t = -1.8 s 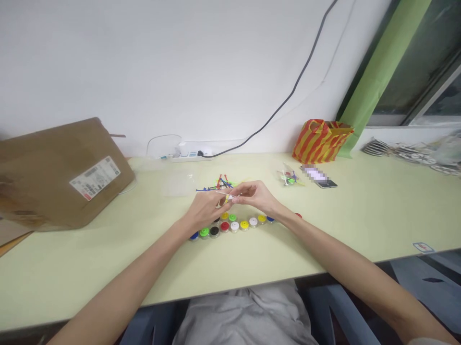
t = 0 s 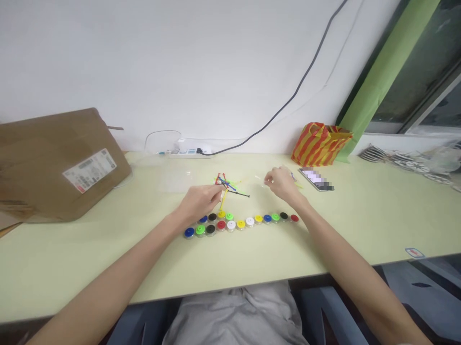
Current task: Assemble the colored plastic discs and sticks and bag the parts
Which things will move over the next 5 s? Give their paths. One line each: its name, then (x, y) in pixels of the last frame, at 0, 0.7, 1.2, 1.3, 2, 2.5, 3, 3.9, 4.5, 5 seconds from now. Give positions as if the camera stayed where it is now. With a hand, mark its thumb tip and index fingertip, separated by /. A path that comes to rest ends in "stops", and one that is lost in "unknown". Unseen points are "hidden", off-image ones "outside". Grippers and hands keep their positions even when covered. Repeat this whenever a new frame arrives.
white plastic stick: (259, 178) (267, 182) (274, 184) stops
green plastic disc: (230, 218) (230, 216) (230, 209) (228, 201) (223, 190) stops
green plastic stick: (235, 183) (235, 183) (235, 183) (236, 183) (244, 181) (250, 191) (238, 187) (228, 191) stops
left hand: (219, 194)/(225, 192) (231, 214)/(230, 216) (232, 211)/(230, 211) (230, 204)/(229, 203) (223, 193)/(229, 189) (225, 194)/(225, 189) (228, 196)/(223, 191) (232, 203)/(228, 196) (229, 198)/(228, 195) (227, 196)/(228, 186)
right hand: (265, 181)/(264, 184) (264, 181)/(260, 180) (244, 192)/(237, 190) (239, 194)/(236, 190) (251, 188)/(248, 188) (250, 187)/(248, 190) (241, 188)/(238, 190) (228, 191)/(232, 192) (230, 190)/(227, 191) (230, 191)/(227, 191)

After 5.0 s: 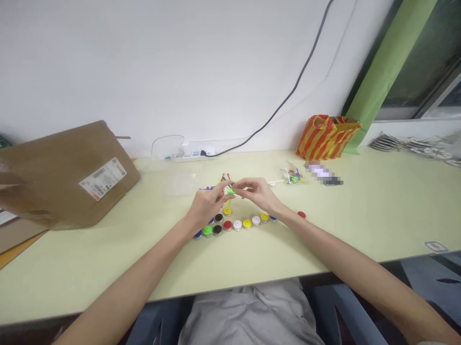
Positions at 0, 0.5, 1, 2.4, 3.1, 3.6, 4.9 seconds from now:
green plastic disc: (230, 192) (231, 193) (232, 194) (234, 196) (279, 186) (280, 189) (279, 190)
green plastic stick: (230, 190) (231, 192) (231, 193) (233, 196) (275, 187) (274, 191) hidden
yellow plastic disc: (227, 211) (227, 211) (227, 211) (227, 211) (227, 208) (228, 209) (219, 187)
left hand: (233, 196)/(233, 186) (232, 195)/(232, 190) (233, 197)/(231, 191) (235, 200)/(233, 195) (234, 208)/(230, 209) (229, 213)/(227, 211) (221, 184)/(219, 186)
right hand: (235, 191)/(232, 190) (235, 191)/(232, 191) (235, 193)/(232, 192) (233, 192)/(237, 198) (280, 186)/(279, 189) (282, 189)/(282, 190) (239, 192)/(240, 197)

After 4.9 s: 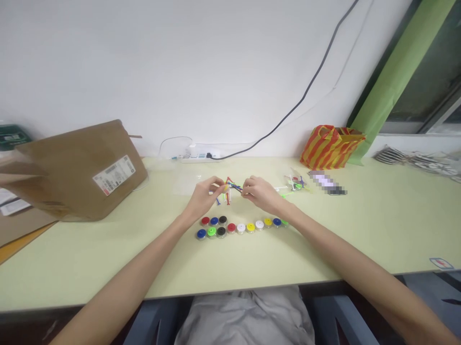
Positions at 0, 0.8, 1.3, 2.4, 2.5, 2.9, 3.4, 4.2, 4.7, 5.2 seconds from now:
yellow plastic disc: (225, 189) (236, 192) (239, 193) (241, 200) (241, 199) (239, 194) (283, 197) (288, 203) hidden hidden
yellow plastic stick: (242, 193) (246, 195) (237, 190) (240, 198) (239, 198) (238, 192) (281, 195) (291, 203) hidden hidden
left hand: (228, 186)/(225, 188) (238, 194)/(238, 184) (242, 196)/(241, 193) (244, 205)/(238, 203) (244, 204)/(239, 202) (244, 200)/(237, 194) (238, 207)/(240, 209) (228, 218)/(225, 220) stops
right hand: (244, 195)/(244, 200) (240, 193)/(244, 192) (239, 195)/(241, 197) (239, 204)/(245, 200) (239, 202)/(244, 200) (239, 197)/(240, 198) (285, 198)/(288, 198) (290, 203)/(292, 201) (264, 203)/(262, 204) (254, 192)/(251, 195)

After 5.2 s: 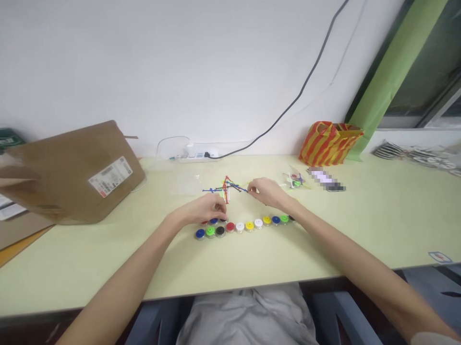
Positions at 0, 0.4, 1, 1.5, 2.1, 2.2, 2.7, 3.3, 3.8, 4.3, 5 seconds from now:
black plastic disc: (223, 219) (222, 220) (223, 216) (225, 215) (235, 200) (236, 199) (237, 198) (238, 197) (238, 197) (257, 188) (292, 205)
yellow-green plastic stick: (242, 182) (238, 181) (234, 180) (247, 186) (239, 190) (240, 192) (238, 197) (239, 196) (249, 191) (257, 186) (285, 205)
black plastic stick: (243, 189) (259, 198) stops
left hand: (229, 219)/(224, 220) (229, 220)/(225, 221) (230, 208)/(227, 210) (227, 222)/(228, 217) (234, 201)/(237, 201) (234, 201)/(237, 200) (234, 200)/(236, 199) (237, 199)/(233, 184) (237, 201)/(239, 196) (237, 198)/(239, 186) (225, 191)/(235, 180)
right hand: (252, 191)/(250, 194) (234, 182)/(233, 182) (237, 178)/(238, 179) (255, 182)/(253, 186) (242, 193)/(243, 193) (241, 195)/(241, 196) (240, 196)/(239, 197) (243, 195)/(238, 196) (243, 196)/(238, 197) (254, 186)/(256, 190) (292, 207)/(292, 204)

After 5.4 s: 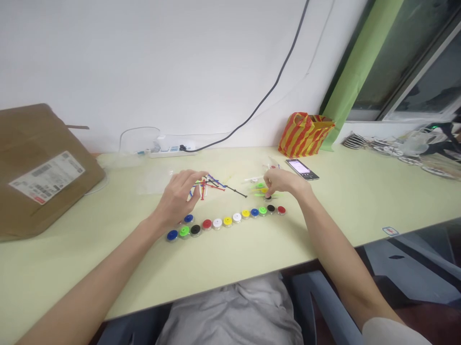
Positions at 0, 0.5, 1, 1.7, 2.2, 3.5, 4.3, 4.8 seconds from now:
blue plastic disc: (189, 218) (189, 218) (189, 218) (187, 220) (180, 183) (206, 191) (207, 195) (207, 195)
blue plastic stick: hidden hidden (188, 189) (188, 189) (189, 198) (201, 188) (208, 194) (203, 194)
left hand: (197, 187)/(209, 176) (197, 187)/(209, 176) (195, 213)/(193, 211) (201, 219)/(192, 219) (186, 180)/(181, 177) (211, 196)/(207, 193) (210, 200)/(210, 197) (212, 200)/(210, 196)
right hand: (268, 198)/(272, 191) (264, 190)/(272, 184) (234, 195)/(238, 196) (208, 186)/(206, 188) (187, 194)/(191, 190) (208, 192)/(213, 190) stops

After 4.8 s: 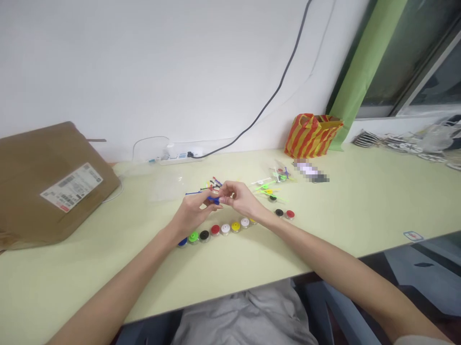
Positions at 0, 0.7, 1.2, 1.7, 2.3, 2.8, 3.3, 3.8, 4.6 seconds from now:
black plastic disc: (272, 198) (272, 198) (272, 198) (272, 198) (272, 198) (274, 197) (240, 190) (222, 200) (202, 190)
yellow-green plastic stick: hidden hidden hidden hidden hidden hidden (240, 183) (223, 194) (239, 178)
blue plastic disc: (215, 200) (263, 168) (260, 175) (258, 177) (258, 177) (258, 177) (258, 177) (258, 177) hidden
blue plastic stick: (212, 199) (257, 166) (254, 176) (255, 178) (255, 178) (255, 178) (255, 178) (255, 178) hidden
left hand: (221, 204)/(219, 201) (201, 197)/(206, 196) (200, 219)/(184, 220) (194, 227)/(184, 221) (196, 228)/(187, 222) (204, 216)/(189, 216) (213, 203)/(209, 199) (218, 205)/(220, 210) (200, 194)/(203, 193)
right hand: (219, 199)/(220, 197) (264, 167)/(263, 169) (259, 175)/(258, 176) (262, 171)/(260, 171) (270, 166)/(265, 167) (275, 196)/(274, 194) (243, 194)/(245, 191) (224, 205)/(227, 202) (244, 180)/(247, 180)

